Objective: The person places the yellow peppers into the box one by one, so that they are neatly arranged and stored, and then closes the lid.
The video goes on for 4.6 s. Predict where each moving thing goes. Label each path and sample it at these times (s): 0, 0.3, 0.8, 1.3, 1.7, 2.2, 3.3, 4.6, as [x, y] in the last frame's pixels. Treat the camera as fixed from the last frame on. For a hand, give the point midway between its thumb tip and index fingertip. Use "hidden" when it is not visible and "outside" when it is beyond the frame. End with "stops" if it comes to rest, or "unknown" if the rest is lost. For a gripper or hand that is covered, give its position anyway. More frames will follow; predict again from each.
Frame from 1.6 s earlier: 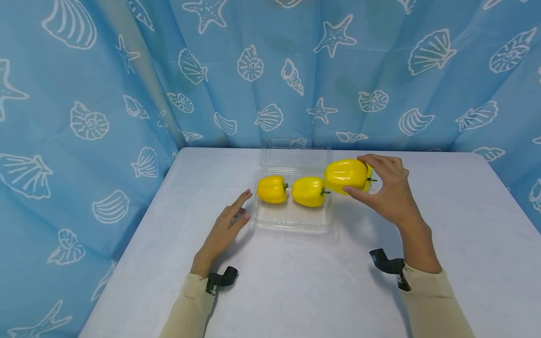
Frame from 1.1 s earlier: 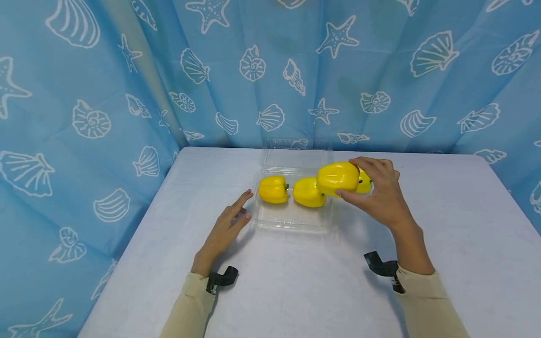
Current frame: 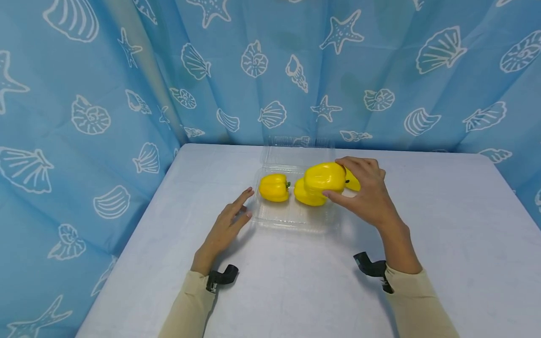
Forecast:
yellow bell pepper: [325, 178] [319, 180] [309, 182] [297, 186] [286, 191] [276, 196] [271, 202] [273, 206]
right hand: [332, 178] [325, 180] [315, 181] [303, 185] [292, 189] [282, 193] [277, 199] [279, 202]

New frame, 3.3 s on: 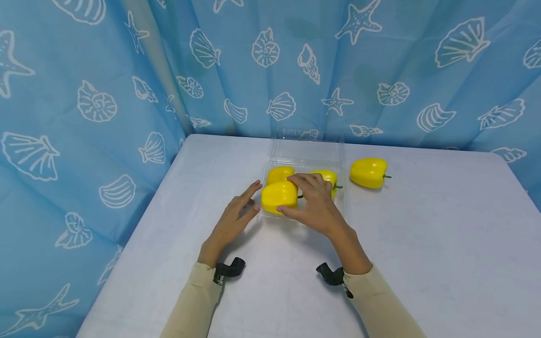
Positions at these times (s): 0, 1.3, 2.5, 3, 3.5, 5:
right hand: [286, 194] [288, 197] [308, 183] [329, 176] [349, 169] [378, 167]

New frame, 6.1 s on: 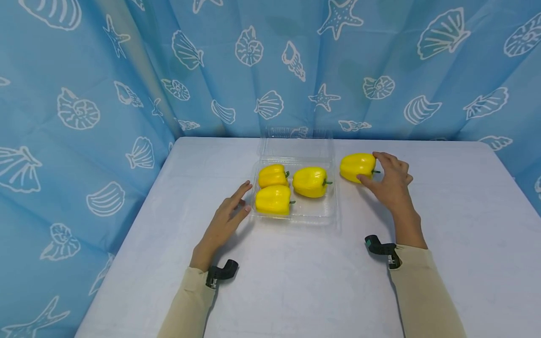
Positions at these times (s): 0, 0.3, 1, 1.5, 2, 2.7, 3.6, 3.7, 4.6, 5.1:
yellow bell pepper: [358, 168] [358, 169] [361, 166] [362, 163] [360, 165] [348, 169] [330, 176] [330, 177] [316, 186] [313, 193]
right hand: [366, 164] [367, 166] [371, 163] [372, 161] [369, 163] [357, 167] [341, 174] [340, 174] [329, 183] [324, 190]

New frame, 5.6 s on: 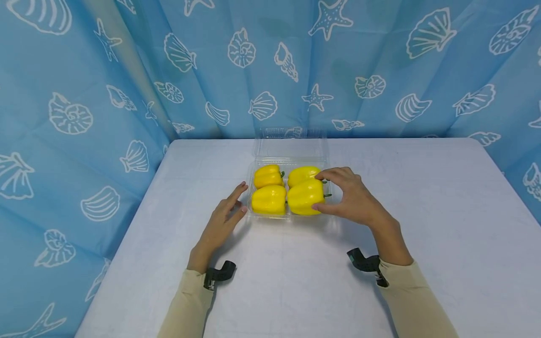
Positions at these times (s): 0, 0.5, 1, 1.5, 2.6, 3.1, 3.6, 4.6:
right hand: [317, 192] [317, 193] [316, 195] [316, 198] [316, 198] [318, 195] [325, 182] [338, 163]

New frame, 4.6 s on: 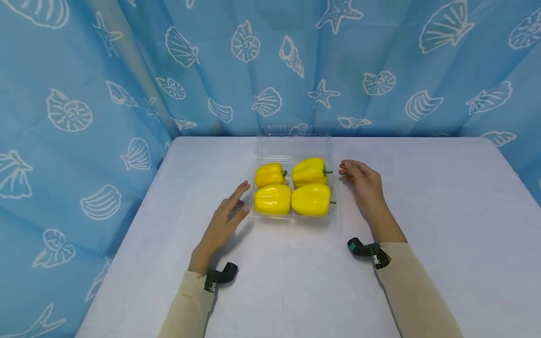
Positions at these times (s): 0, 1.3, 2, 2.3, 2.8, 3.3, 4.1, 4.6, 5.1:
right hand: [345, 162] [333, 148] [331, 149] [332, 149] [334, 149] [335, 149] [338, 150] [339, 154] [340, 160]

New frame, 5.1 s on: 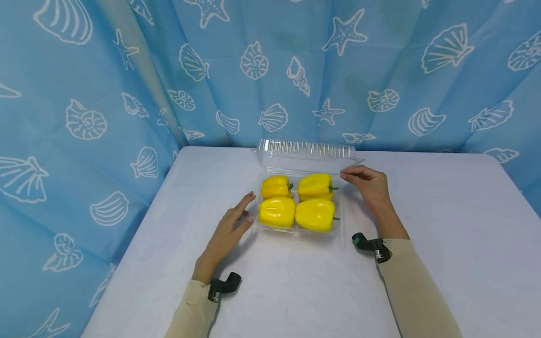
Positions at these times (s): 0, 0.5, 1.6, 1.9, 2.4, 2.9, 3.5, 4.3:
right hand: [344, 172] [345, 176] [346, 180] [346, 181] [346, 183] [350, 181] [347, 201] [342, 235]

